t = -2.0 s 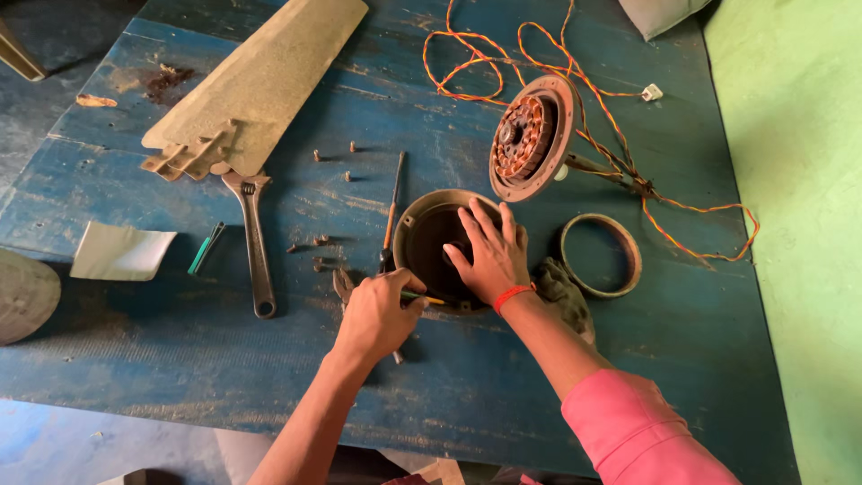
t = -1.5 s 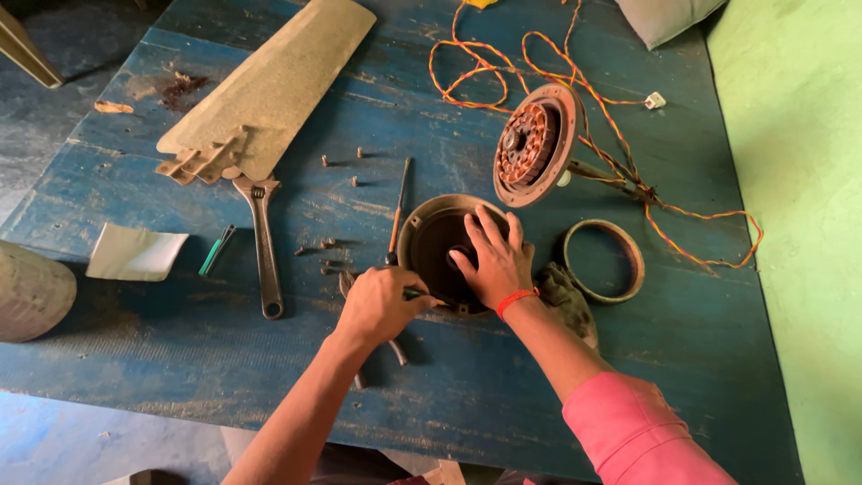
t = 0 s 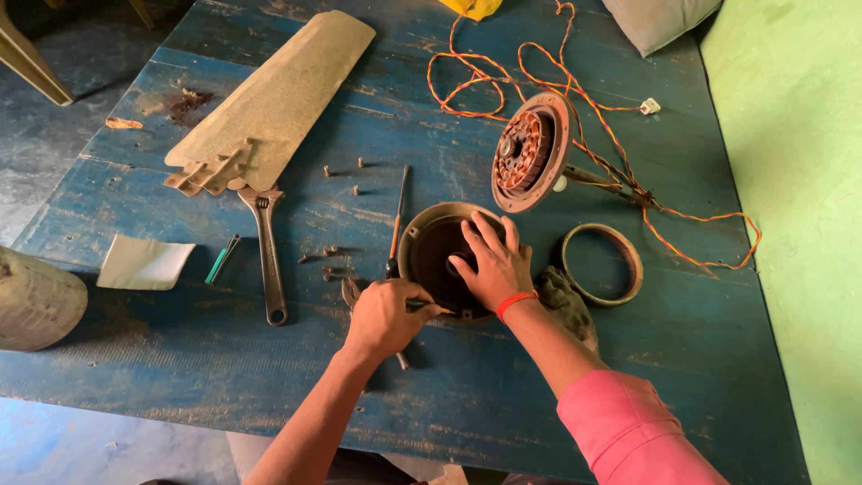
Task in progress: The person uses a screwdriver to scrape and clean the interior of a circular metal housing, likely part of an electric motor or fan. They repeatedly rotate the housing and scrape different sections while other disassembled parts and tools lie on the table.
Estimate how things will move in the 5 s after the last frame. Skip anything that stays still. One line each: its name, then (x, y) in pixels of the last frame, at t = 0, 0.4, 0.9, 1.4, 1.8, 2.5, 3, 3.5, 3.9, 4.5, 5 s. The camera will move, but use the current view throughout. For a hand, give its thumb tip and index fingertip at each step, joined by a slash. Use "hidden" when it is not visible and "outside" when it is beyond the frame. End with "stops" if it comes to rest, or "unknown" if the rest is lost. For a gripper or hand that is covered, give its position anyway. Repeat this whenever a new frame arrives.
round metal motor housing: (455, 263) (455, 261) (447, 261) (445, 263) (447, 262) (456, 261) (456, 262) (460, 263) (448, 263) (474, 246) (458, 259)
small yellow and green screwdriver: (428, 307) (428, 303) (434, 301) (436, 301) hidden hidden hidden hidden (370, 280) (390, 317) (406, 281)
left hand: (437, 309)/(428, 301) (433, 308)/(430, 298) (433, 300)/(427, 294) (431, 299)/(427, 297) (433, 291)/(432, 288) (427, 286)/(428, 284) (428, 285)/(432, 282) (417, 270)/(413, 271) (374, 282)/(375, 271) (383, 325)/(381, 309) (400, 291)/(396, 279)
right hand: (454, 258)/(465, 225) (453, 257)/(465, 224) (450, 259)/(464, 227) (449, 261)/(465, 228) (450, 260)/(468, 227) (459, 259)/(476, 228) (460, 259)/(476, 227) (461, 263)/(480, 230) (479, 248)/(501, 249) (492, 211)/(507, 195) (459, 227)/(478, 210)

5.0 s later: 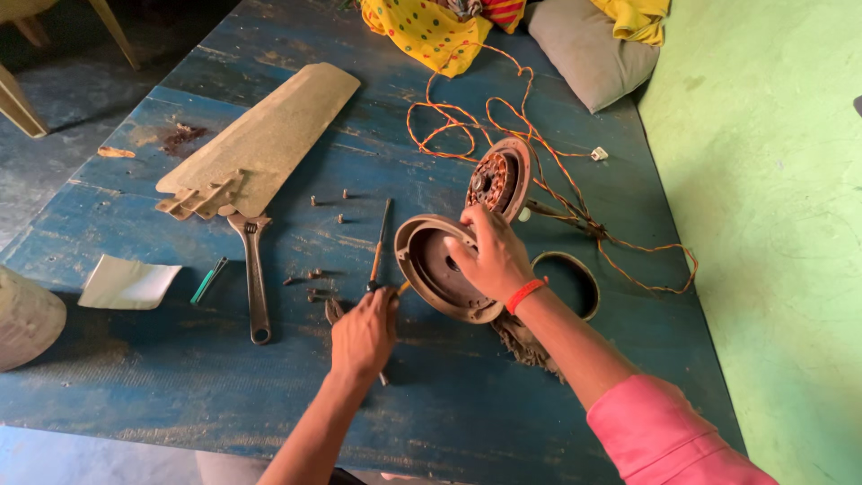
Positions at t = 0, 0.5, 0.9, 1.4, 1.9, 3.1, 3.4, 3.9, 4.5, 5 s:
small yellow and green screwdriver: (399, 292) (404, 286) (400, 275) (406, 277) (416, 293) (455, 258) (453, 305) (409, 283) stops
left hand: (393, 301)/(389, 291) (399, 299)/(393, 289) (399, 285)/(391, 276) (404, 287)/(399, 278) (409, 295)/(411, 288) (450, 266)/(456, 253) (451, 310)/(452, 298) (406, 287)/(404, 279) (404, 277)/(403, 270) (404, 287)/(407, 281)
right hand: (451, 239)/(467, 225) (443, 221)/(440, 205) (443, 221)/(435, 215) (470, 212)/(459, 210) (468, 212)/(459, 207) (480, 212)/(455, 209) (475, 214)/(455, 208) (465, 214)/(452, 210) stops

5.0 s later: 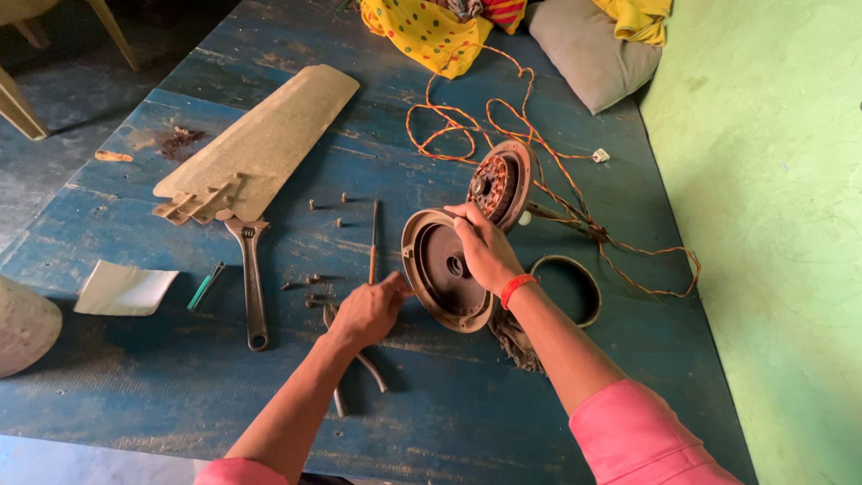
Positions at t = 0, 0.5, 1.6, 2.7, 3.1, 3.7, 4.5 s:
small yellow and green screwdriver: (408, 290) (412, 288) (412, 281) (439, 316) (435, 283) (441, 278) (431, 273)
left hand: (401, 291)/(404, 285) (405, 289)/(405, 279) (403, 285)/(403, 277) (442, 317)/(441, 312) (437, 285)/(429, 280) (446, 279)/(440, 276) (431, 277)/(427, 270)

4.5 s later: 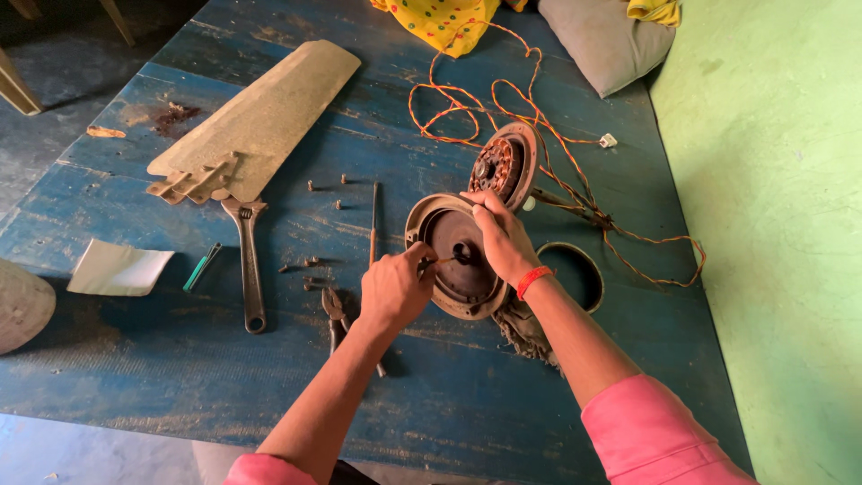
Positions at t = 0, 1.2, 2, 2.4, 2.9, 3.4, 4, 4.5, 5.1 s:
small yellow and green screwdriver: (434, 263) (439, 253) (448, 255) (433, 265) (435, 248) (440, 247) (431, 261) (459, 250) (454, 244)
left hand: (434, 266)/(430, 259) (443, 257)/(439, 250) (449, 258)/(444, 248) (438, 267)/(436, 257) (451, 259)/(430, 251) (450, 254)/(442, 255) (424, 268)/(419, 261) (453, 263)/(448, 255) (446, 252)/(446, 238)

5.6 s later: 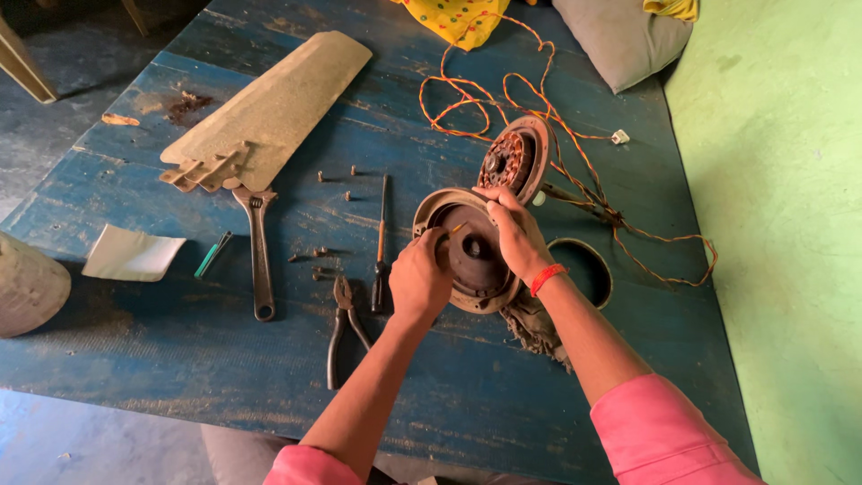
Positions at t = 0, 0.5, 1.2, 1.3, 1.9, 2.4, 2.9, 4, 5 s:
small yellow and green screwdriver: (448, 233) (451, 228) (470, 235) (450, 230) (466, 232) (424, 231) (459, 229) (457, 215) (462, 227)
left hand: (443, 246)/(442, 231) (443, 232)/(449, 220) (464, 243)/(462, 232) (443, 237)/(442, 228) (465, 239)/(460, 232) (418, 239)/(416, 237) (453, 246)/(450, 225) (446, 233)/(443, 223) (455, 252)/(444, 232)

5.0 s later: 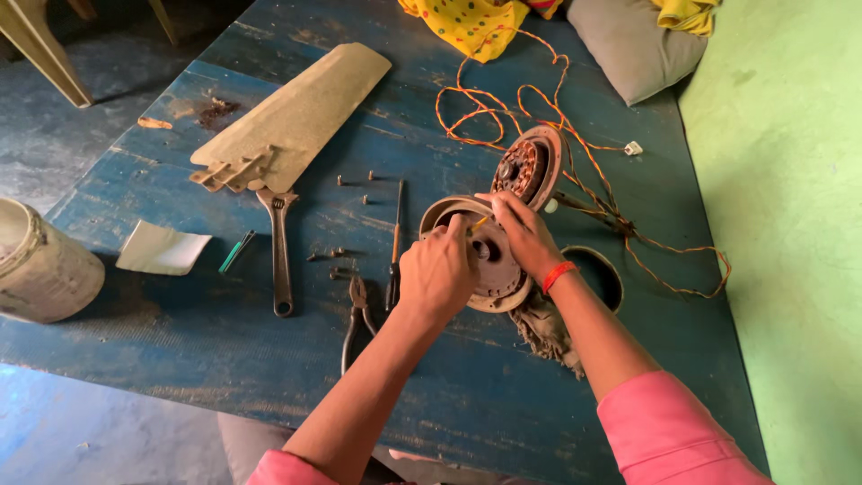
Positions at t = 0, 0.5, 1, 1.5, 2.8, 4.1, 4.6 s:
left hand: (468, 251)/(457, 231) (459, 243)/(458, 219) (468, 228)/(462, 215) (470, 238)/(465, 221) (475, 235)/(469, 221) (470, 227)/(460, 218) (471, 234)/(464, 217)

